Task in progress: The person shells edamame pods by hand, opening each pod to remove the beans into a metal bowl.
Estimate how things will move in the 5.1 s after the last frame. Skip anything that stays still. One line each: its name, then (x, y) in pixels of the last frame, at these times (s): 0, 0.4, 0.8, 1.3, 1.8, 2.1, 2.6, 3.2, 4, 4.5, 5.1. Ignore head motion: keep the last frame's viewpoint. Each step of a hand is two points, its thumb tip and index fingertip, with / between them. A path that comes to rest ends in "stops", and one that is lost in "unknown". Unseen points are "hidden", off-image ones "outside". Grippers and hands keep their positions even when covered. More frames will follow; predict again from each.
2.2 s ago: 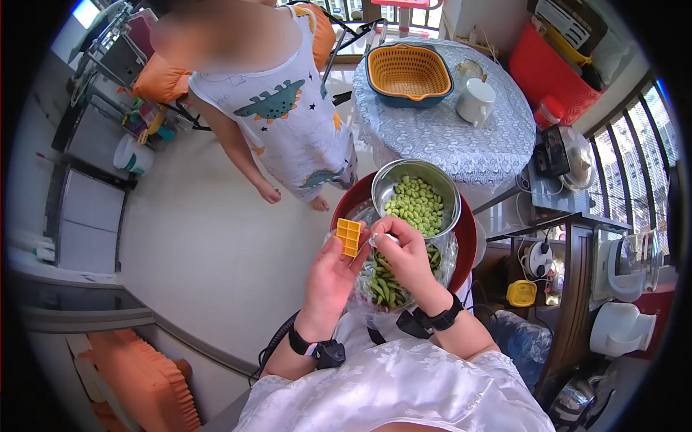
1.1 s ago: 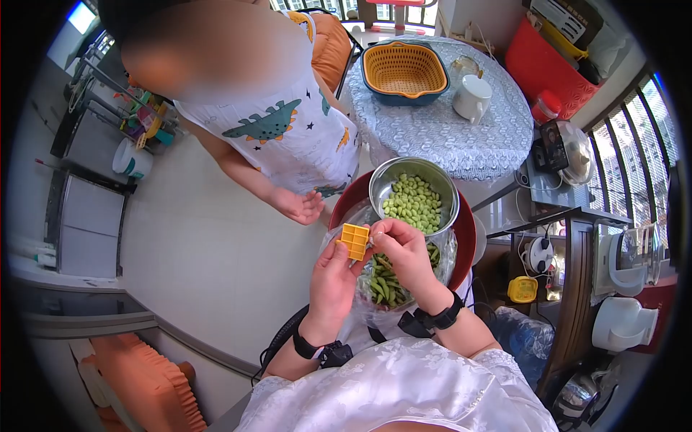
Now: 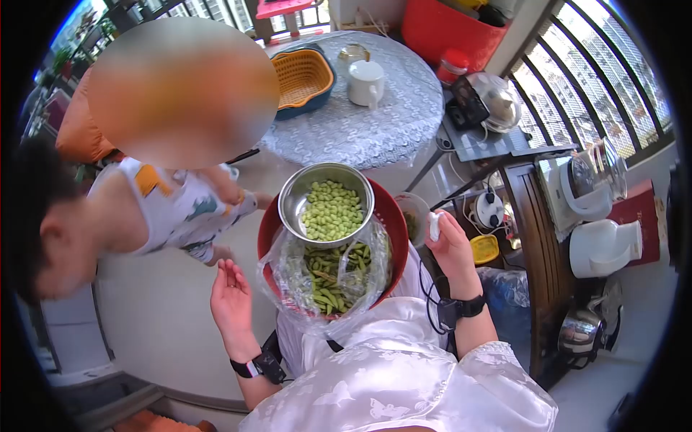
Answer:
left hand: (217, 272)/(221, 261) (266, 275)/(271, 266) (274, 278)/(278, 269) (292, 274)/(297, 268) (320, 280)/(318, 275) (317, 279)/(316, 274) (317, 274)/(315, 272) (321, 285)/(320, 278) (325, 281)/(319, 271) (328, 283)/(322, 276) (317, 275)/(318, 271)
right hand: (444, 217)/(433, 211) (438, 214)/(432, 207) (440, 210)/(438, 208) (419, 207)/(418, 204) (365, 243)/(367, 240) (369, 244)/(370, 243) (368, 248)/(372, 248) (345, 250)/(350, 245) (336, 277)/(336, 270) stops

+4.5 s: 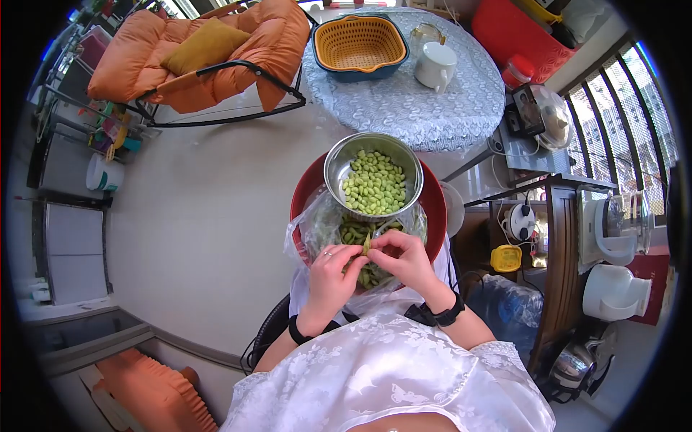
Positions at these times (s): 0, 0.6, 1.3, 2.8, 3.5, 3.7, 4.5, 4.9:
yellowish edamame pod: (367, 245) (361, 246) (354, 243) (356, 249) (361, 252) (349, 243) stops
left hand: (364, 259)/(358, 251) (353, 248)/(353, 244) (346, 244)/(352, 244) (349, 255)/(349, 249) (353, 258)/(351, 255) (341, 250)/(343, 246) (344, 247)/(345, 242) (344, 246)/(349, 241)
right hand: (371, 253)/(371, 248) (366, 251)/(367, 247) (365, 253)/(366, 246) (362, 256)/(362, 241) (369, 250)/(367, 244) (388, 224)/(387, 212) (350, 261)/(357, 258) (359, 259)/(359, 258)

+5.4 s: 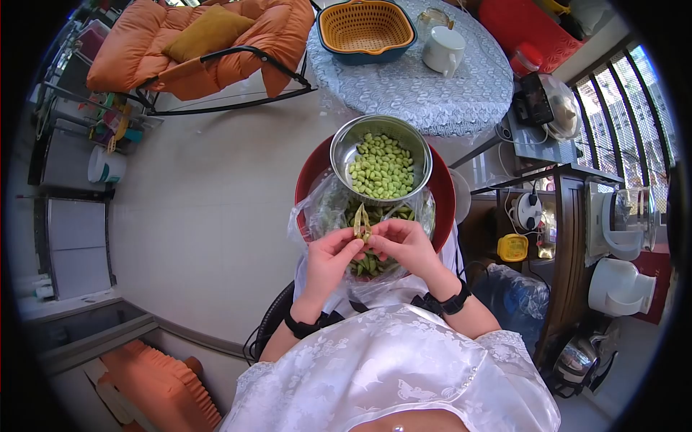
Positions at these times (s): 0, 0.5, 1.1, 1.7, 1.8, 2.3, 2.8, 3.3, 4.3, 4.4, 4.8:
yellowish edamame pod: (361, 224) (351, 222) (380, 239) (484, 190) (477, 191) hidden hidden hidden hidden hidden hidden
left hand: (358, 241)/(364, 231) (350, 237)/(356, 229) (370, 255)/(374, 241) (352, 240)/(353, 225) (356, 245)/(358, 231) (369, 237)/(374, 230) (369, 243)/(369, 229) (374, 247)/(374, 229) (371, 246)/(378, 229) (368, 246)/(375, 228) (365, 236)/(370, 224)
right hand: (369, 241)/(367, 238) (371, 244)/(368, 236) (390, 236)/(390, 221) (490, 192)/(493, 191) (483, 190)/(488, 189) (388, 245)/(390, 235) (384, 240)/(384, 233) (384, 242)/(384, 237) (381, 237)/(388, 240) (380, 237)/(386, 240) (376, 236)/(380, 238)

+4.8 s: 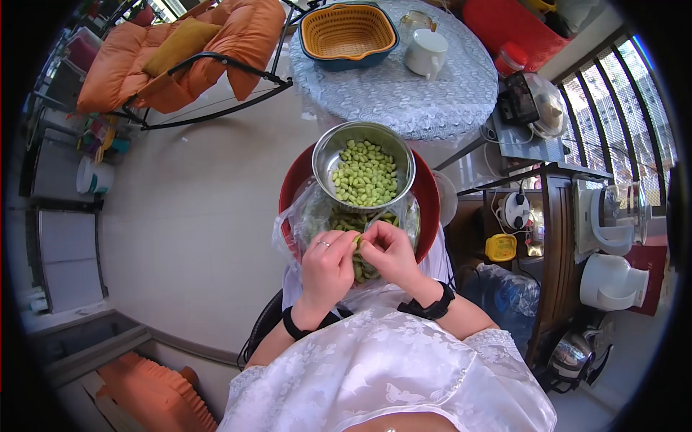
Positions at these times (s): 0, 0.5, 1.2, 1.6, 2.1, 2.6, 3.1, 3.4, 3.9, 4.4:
green edamame pod: (358, 242) (353, 246) (351, 248) (345, 250) (371, 263) (457, 206) hidden hidden hidden hidden
green edamame pod: hidden hidden hidden hidden hidden hidden hidden (346, 239) (356, 246) (360, 242)
left hand: (349, 245)/(353, 233) (347, 242)/(351, 243) (349, 247)/(345, 247) (354, 251)/(351, 245) (368, 270)/(374, 261) (340, 245)/(340, 229) (342, 241)/(339, 234) (339, 236)/(342, 231) (347, 245)/(350, 239) (357, 250)/(354, 241)
right hand: (360, 244)/(364, 246) (359, 253)/(364, 249) (354, 256)/(355, 247) (400, 190)/(402, 177) (377, 270)/(374, 255) (465, 199)/(470, 213) (460, 196)/(463, 196) (399, 236)/(400, 229) (368, 249)/(368, 243) (369, 240)/(368, 239)

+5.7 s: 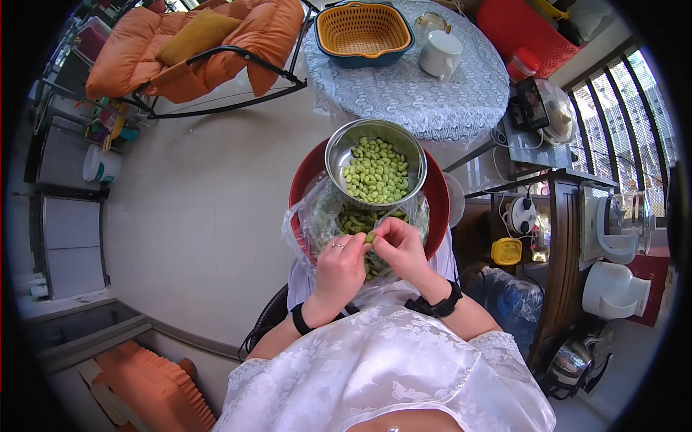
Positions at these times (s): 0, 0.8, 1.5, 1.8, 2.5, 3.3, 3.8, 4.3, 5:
green edamame pod: (370, 238) (361, 241) (360, 242) (366, 241) (356, 239) (469, 198) hidden hidden hidden
left hand: (364, 246)/(363, 237) (356, 239)/(357, 243) (356, 248)/(355, 245) (361, 251)/(361, 245) (350, 246)/(349, 238) (352, 248)/(354, 239) (361, 244)/(355, 231) (369, 247)/(366, 233) (367, 248)/(364, 236)
right hand: (371, 239)/(374, 237) (366, 249)/(369, 243) (367, 248)/(366, 236) (371, 246)/(369, 236) (403, 198)/(406, 181) (466, 202)/(473, 190) (405, 236)/(403, 225) (378, 242)/(375, 240) (374, 242)/(377, 245)

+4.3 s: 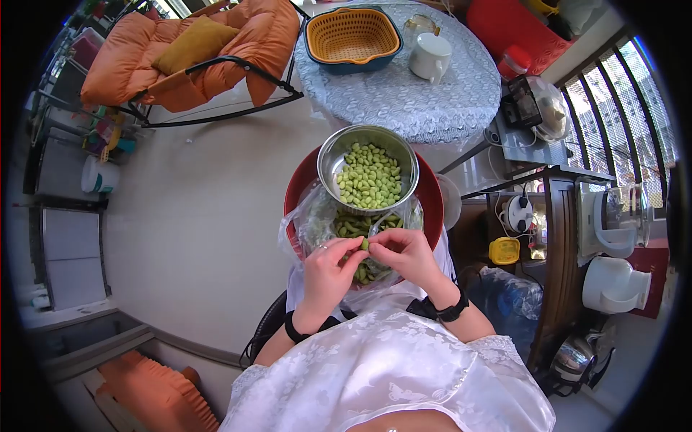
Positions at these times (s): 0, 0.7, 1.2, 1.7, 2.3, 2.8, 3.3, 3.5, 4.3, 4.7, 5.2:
green edamame pod: (365, 244) (364, 244) (362, 242) (361, 240) (355, 238) (356, 240) (356, 242) (355, 243) (345, 236) (340, 233) (377, 254)
left hand: (363, 253)/(359, 239) (361, 253)/(357, 242) (357, 250)/(355, 240) (357, 248)/(357, 237) (349, 236)/(353, 233) (352, 242)/(352, 239) (353, 245)/(355, 243) (353, 245)/(352, 245) (341, 235)/(344, 238) (335, 241)/(337, 229) (366, 255)/(365, 248)
right hand: (372, 247)/(369, 245) (368, 247)/(371, 250) (365, 246)/(369, 247) (364, 242)/(368, 243) (363, 244)/(367, 236) (360, 246)/(360, 238) (363, 249)/(361, 241) (363, 251)/(360, 241) (378, 227)/(379, 220) (391, 201)/(391, 189) (389, 251)/(389, 246)

